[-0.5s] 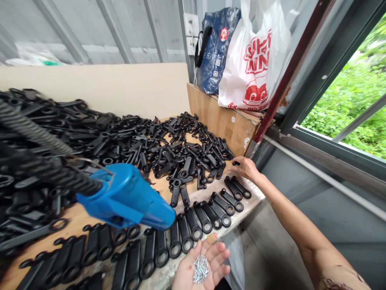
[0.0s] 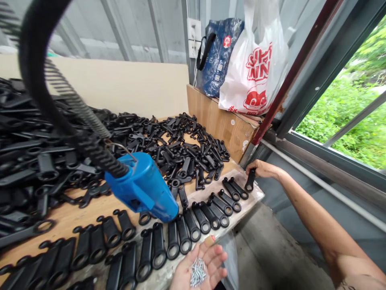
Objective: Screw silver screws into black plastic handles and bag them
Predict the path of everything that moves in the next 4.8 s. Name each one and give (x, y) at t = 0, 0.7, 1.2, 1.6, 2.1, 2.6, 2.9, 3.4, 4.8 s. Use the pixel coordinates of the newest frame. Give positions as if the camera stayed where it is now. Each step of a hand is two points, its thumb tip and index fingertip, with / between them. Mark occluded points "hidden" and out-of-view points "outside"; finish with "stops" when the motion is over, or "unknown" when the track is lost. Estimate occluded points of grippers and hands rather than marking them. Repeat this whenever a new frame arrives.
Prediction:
bunch of small silver screws: (198, 272) (197, 270) (207, 275) (216, 270) (221, 258) (220, 245) (219, 238) (220, 243) hidden
black plastic handle: (250, 180) (243, 183) stops
left hand: (200, 245)/(212, 240) (195, 241)/(212, 232) (204, 244)/(221, 237) (214, 237)/(226, 241) (218, 225)/(235, 228) unknown
right hand: (257, 175)/(249, 177) (242, 204)/(231, 196) outside (223, 254)/(213, 256) (222, 240)/(220, 246) (222, 230)/(220, 234) (228, 215)/(227, 220) (239, 173)/(241, 176) (237, 226)/(240, 232)

